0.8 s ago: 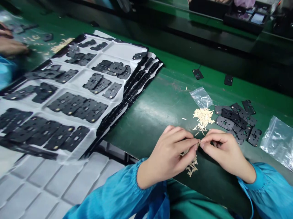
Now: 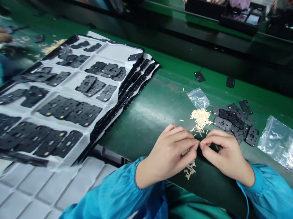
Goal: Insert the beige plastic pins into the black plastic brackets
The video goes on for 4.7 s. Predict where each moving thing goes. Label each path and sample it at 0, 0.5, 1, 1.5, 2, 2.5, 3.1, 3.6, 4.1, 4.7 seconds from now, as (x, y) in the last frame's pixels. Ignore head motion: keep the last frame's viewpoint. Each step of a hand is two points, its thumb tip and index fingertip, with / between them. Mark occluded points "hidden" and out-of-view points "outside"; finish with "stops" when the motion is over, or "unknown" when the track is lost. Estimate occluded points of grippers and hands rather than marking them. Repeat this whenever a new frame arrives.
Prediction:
black plastic bracket: (200, 77) (200, 77) (200, 77) (200, 77) (200, 77) (200, 77) (200, 77) (224, 79) (230, 122) (206, 113)
small beige and gold pin: (200, 143) (201, 137) (202, 140) (206, 136) (210, 132) (214, 129) hidden hidden hidden hidden
left hand: (197, 144)/(200, 148) (196, 137)/(201, 141) (198, 137)/(200, 138) (204, 137)/(206, 141) (199, 124)/(196, 127) (205, 131)/(210, 134) (215, 108)/(218, 111) (225, 84)/(221, 80) (212, 125)/(224, 114) (200, 112)/(201, 125)
right hand: (204, 145)/(201, 151) (204, 140)/(201, 144) (206, 141)/(204, 147) (208, 138)/(204, 143) (213, 133)/(209, 138) (214, 131)/(213, 131) (227, 124)/(226, 127) (244, 109)/(244, 109) (232, 116)/(232, 99) (226, 121)/(227, 121)

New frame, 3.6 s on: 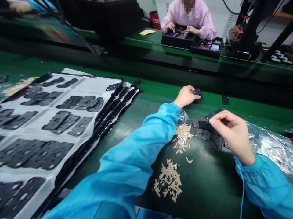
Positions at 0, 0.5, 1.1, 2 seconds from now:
black plastic bracket: (197, 95) (195, 135) (177, 130) (178, 137)
left hand: (201, 98)/(197, 96) (189, 139)/(195, 128) (176, 130)/(179, 141) (182, 138)/(181, 152)
right hand: (211, 120)/(211, 120) (201, 128)/(203, 112) (200, 133)/(201, 132) (199, 141)/(199, 147)

